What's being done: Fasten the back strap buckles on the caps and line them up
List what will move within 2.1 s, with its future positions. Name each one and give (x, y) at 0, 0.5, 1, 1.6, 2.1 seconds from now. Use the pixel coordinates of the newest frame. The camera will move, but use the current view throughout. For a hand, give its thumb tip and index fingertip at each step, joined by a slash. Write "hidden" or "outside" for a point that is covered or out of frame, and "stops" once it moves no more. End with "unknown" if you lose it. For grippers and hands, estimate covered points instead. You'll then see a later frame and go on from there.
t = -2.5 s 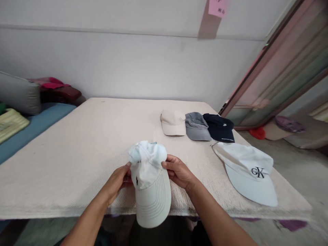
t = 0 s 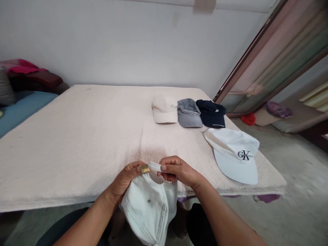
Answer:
left hand: (146, 167)/(148, 169) (147, 169)/(148, 166) (149, 172)/(151, 167) (152, 173)/(153, 174) (153, 176)/(154, 177)
right hand: (161, 168)/(160, 176) (160, 170)/(161, 178) (159, 170)/(160, 174) (160, 177)/(162, 179) (160, 179)/(162, 182)

